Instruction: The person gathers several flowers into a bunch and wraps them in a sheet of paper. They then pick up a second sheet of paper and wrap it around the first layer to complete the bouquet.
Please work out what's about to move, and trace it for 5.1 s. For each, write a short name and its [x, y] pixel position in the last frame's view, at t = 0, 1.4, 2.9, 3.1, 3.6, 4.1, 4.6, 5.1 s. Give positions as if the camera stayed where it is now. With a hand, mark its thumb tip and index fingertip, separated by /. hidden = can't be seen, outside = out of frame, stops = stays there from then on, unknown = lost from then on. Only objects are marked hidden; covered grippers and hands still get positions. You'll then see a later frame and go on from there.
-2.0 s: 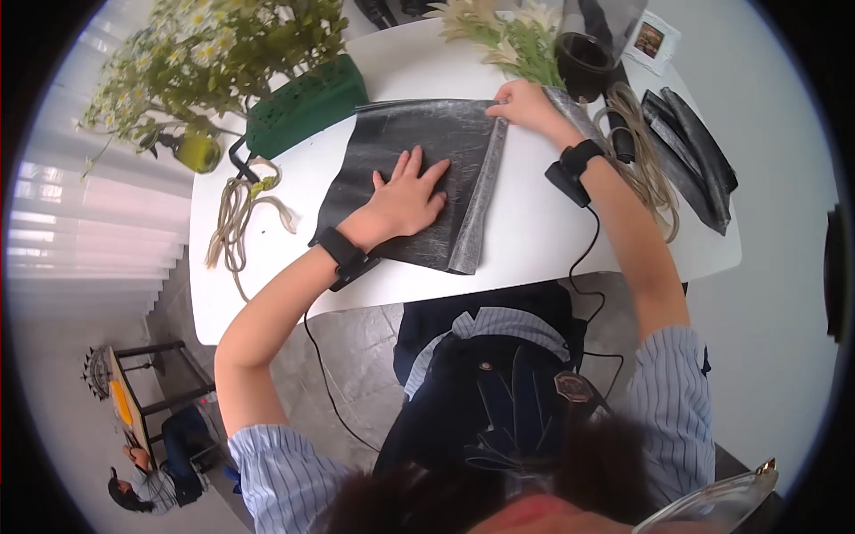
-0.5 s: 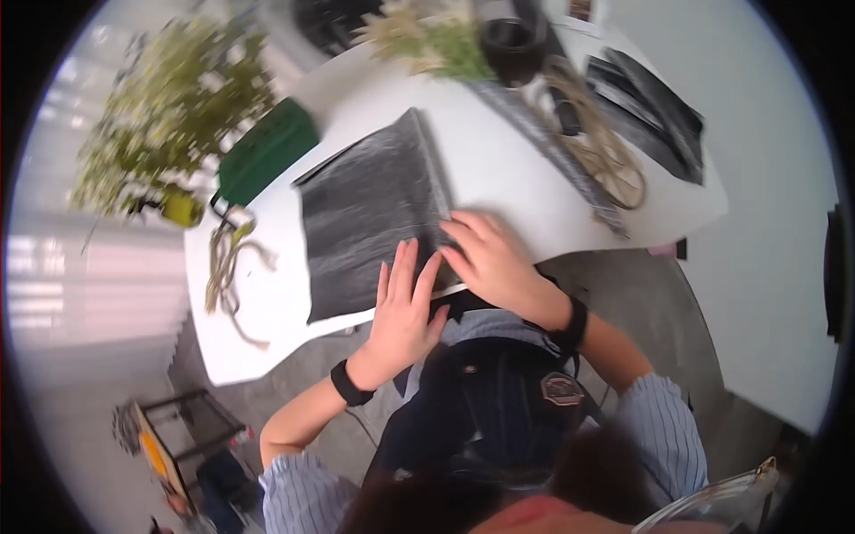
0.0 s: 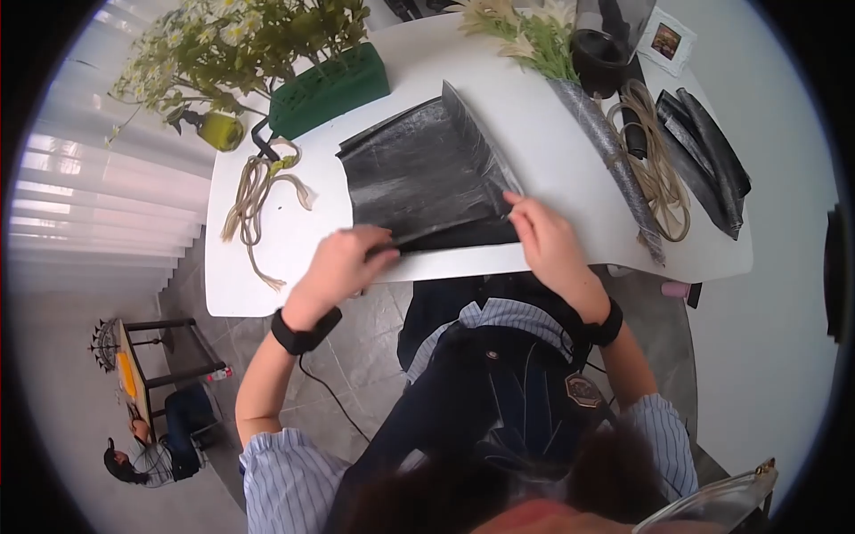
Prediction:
black wrapping paper sheet: [425, 174] [440, 211] [419, 201] stops
left hand: [390, 254]/[384, 244] [373, 193]/[367, 165] [354, 200]/[321, 150] [299, 173]/[317, 136] [108, 277]/[184, 257] [370, 111]/[343, 72] [370, 120]/[346, 77] [373, 120]/[348, 77]
right hand: [510, 228]/[512, 213] [505, 179]/[519, 172] [500, 160]/[508, 96] [489, 149]/[496, 89] [352, 56]/[362, 44] [351, 49]/[354, 44] [350, 46]/[356, 37] [357, 13]/[363, 2]

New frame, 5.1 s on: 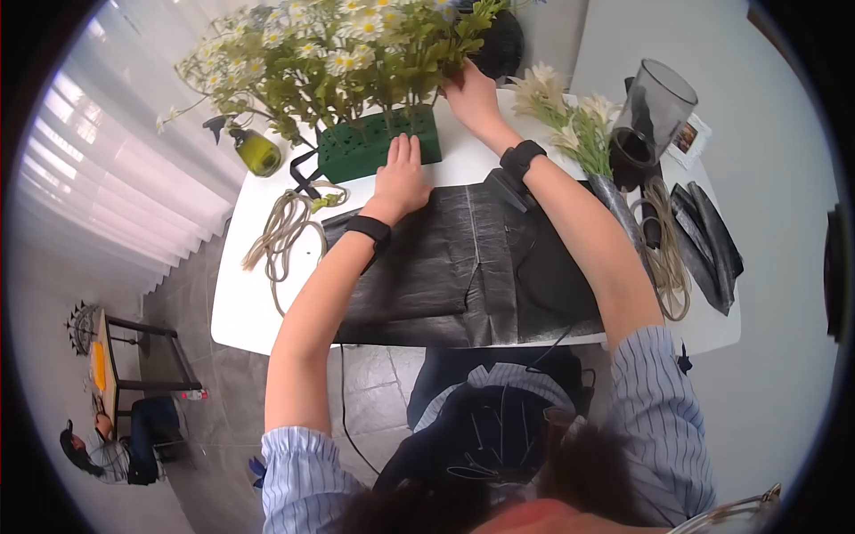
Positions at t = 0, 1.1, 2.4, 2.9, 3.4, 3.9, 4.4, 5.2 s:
blue flower stem: [470, 33] [538, 94] [534, 113] [519, 132] [498, 132] [490, 181] [459, 175] [495, 190]
left hand: [427, 185]/[412, 136] [550, 332]/[559, 237] [476, 218]/[469, 200] [479, 229]/[486, 225] [479, 242]/[488, 237] [478, 252]/[488, 247] [443, 254]/[452, 249] [486, 299]/[461, 259]
right hand: [442, 77]/[448, 67] [494, 123]/[499, 122] [495, 155]/[496, 151] [519, 170]/[517, 168] [717, 486]/[713, 462] [441, 132]/[447, 120] [454, 135]/[469, 122] [488, 215]/[496, 219]

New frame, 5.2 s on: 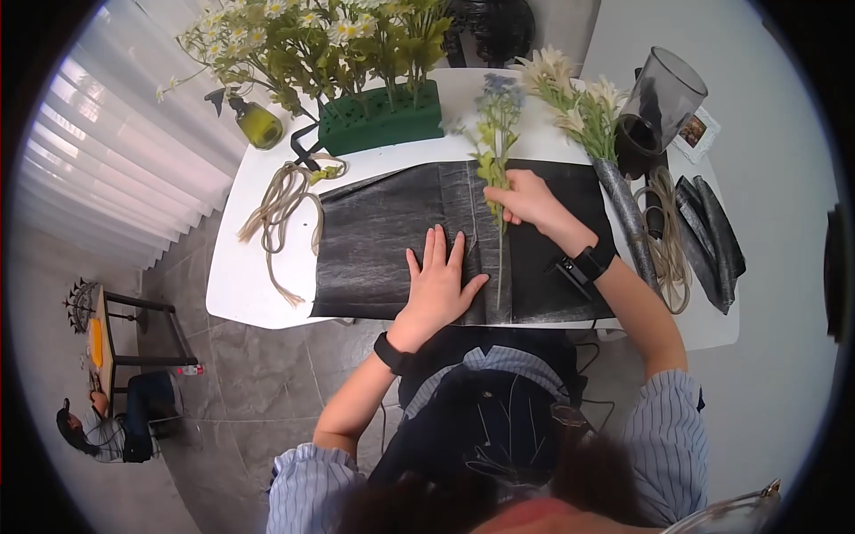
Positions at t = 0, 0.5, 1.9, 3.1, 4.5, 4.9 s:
blue flower stem: [496, 167] [488, 185] [484, 202] [478, 187] [461, 218] [461, 218]
bunch of white daisies: [327, 43] [327, 43] [444, 9] [526, 174] [516, 183] [523, 181]
left hand: [482, 277]/[458, 234] [469, 268]/[454, 233] [416, 150]/[407, 112] [489, 233]/[480, 244] [432, 155]/[419, 146] [520, 246]/[499, 245]
right hand: [488, 192]/[496, 196] [474, 203]/[487, 205] [423, 33]/[431, 41] [521, 202]/[525, 214] [484, 36]/[489, 50] [565, 171]/[571, 185]

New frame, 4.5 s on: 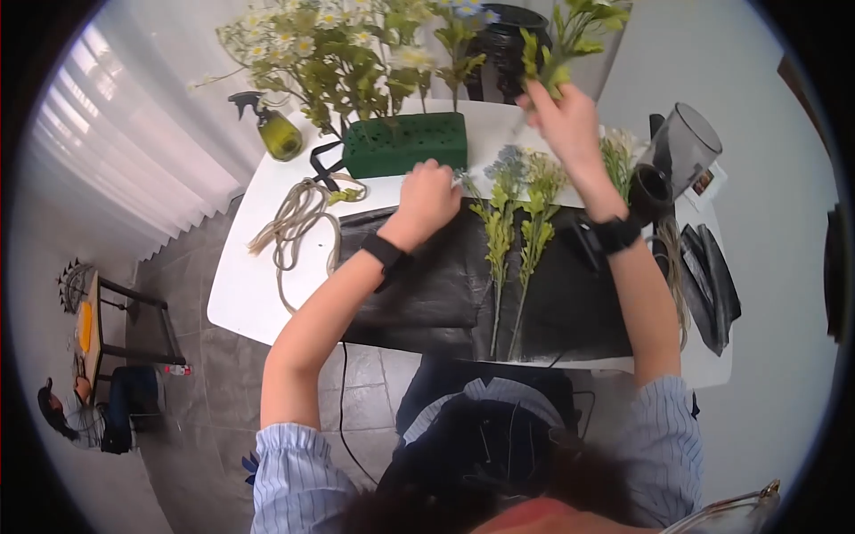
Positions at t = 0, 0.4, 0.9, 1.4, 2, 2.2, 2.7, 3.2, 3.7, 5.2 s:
bunch of white daisies: [537, 227] [542, 225] [570, 186] [562, 161] [546, 134] [548, 120] [596, 139] [552, 89] [522, 68] [547, 67]
left hand: [459, 192]/[446, 181] [536, 288]/[515, 286] [538, 252]/[539, 261] [517, 252]/[520, 254] [491, 253]/[499, 257] [468, 250]/[475, 247] [450, 272]/[452, 256] [421, 259]/[427, 243] [459, 195]/[472, 179] [441, 267]/[439, 245]
right hand: [532, 84]/[532, 98] [586, 220]/[589, 233] [565, 219]/[567, 235] [549, 213]/[543, 219] [514, 213]/[508, 211] [509, 206]/[500, 198] [385, 97]/[394, 92] [422, 46]/[428, 50] [546, 121]/[543, 128] [351, 107]/[367, 102]

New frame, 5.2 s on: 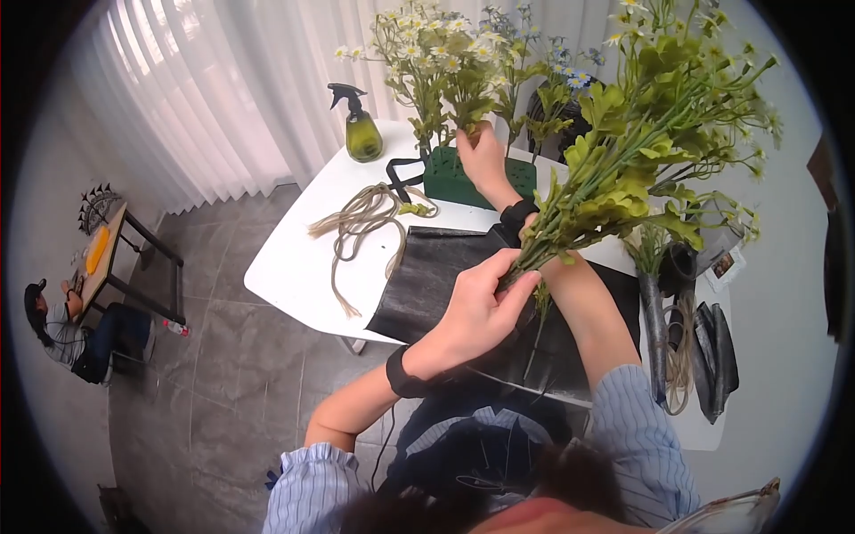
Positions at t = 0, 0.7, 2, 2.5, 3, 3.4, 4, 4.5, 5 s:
bunch of white daisies: [635, 147] [618, 135] [609, 151] [655, 152] [613, 122] [520, 87] [598, 155] [578, 170] [530, 162]
left hand: [532, 277]/[531, 261] [520, 268]/[522, 257] [551, 238]/[555, 243] [545, 262]/[547, 252] [521, 254]/[519, 236] [509, 184]/[515, 186] [558, 222]/[564, 225] [529, 271]/[529, 276] [505, 274]/[509, 271]
right hand: [458, 131]/[469, 132] [496, 96]/[506, 97] [611, 188]/[602, 184] [423, 131]/[438, 123] [426, 94]/[436, 103] [566, 152]/[556, 164] [609, 188]/[597, 195] [569, 244]/[557, 248] [639, 275]/[651, 278]

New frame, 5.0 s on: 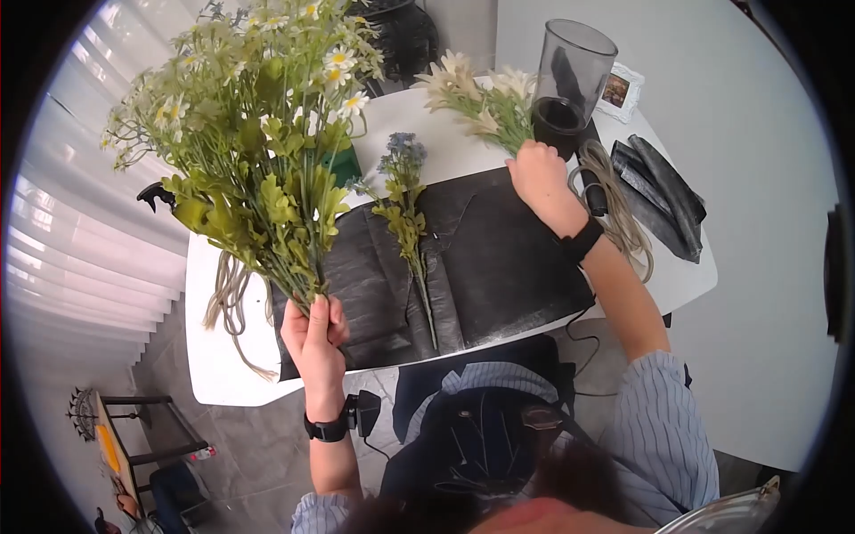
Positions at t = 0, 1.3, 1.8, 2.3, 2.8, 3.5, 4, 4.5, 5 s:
bunch of white daisies: [267, 167] [240, 205] [180, 257] [188, 295] [205, 309] [204, 321] [195, 339] [180, 338] [167, 268]
left hand: [315, 294]/[323, 284] [315, 316]/[319, 320] [270, 344]/[269, 332] [280, 357]/[282, 351] [296, 369]/[295, 364] [290, 374]/[288, 373] [277, 383]/[278, 385] [261, 377]/[262, 375] [241, 326]/[251, 306]
right hand: [509, 163]/[528, 158] [552, 155]/[559, 139] [520, 152]/[530, 134] [359, 152]/[361, 130] [379, 174]/[389, 172] [256, 216]/[256, 203] [210, 173]/[221, 169] [162, 198]/[175, 195] [212, 297]/[242, 297]

